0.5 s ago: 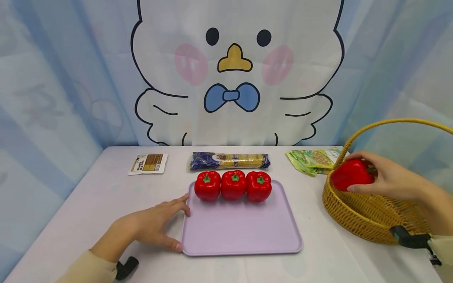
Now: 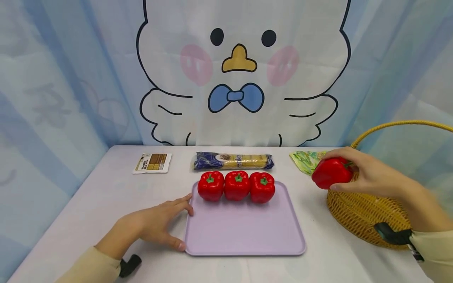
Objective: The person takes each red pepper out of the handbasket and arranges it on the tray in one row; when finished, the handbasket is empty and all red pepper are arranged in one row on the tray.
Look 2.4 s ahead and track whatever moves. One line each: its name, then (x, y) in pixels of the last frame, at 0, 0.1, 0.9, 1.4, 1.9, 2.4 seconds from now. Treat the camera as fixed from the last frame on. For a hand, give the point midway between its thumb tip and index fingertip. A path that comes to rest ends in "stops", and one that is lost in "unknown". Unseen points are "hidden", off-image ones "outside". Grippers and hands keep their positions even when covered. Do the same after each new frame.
red bell pepper: (333, 173) (329, 173) (301, 179) (292, 185) (288, 188) (288, 188)
right hand: (327, 173) (324, 174) (297, 179) (290, 183) (286, 186) (285, 187)

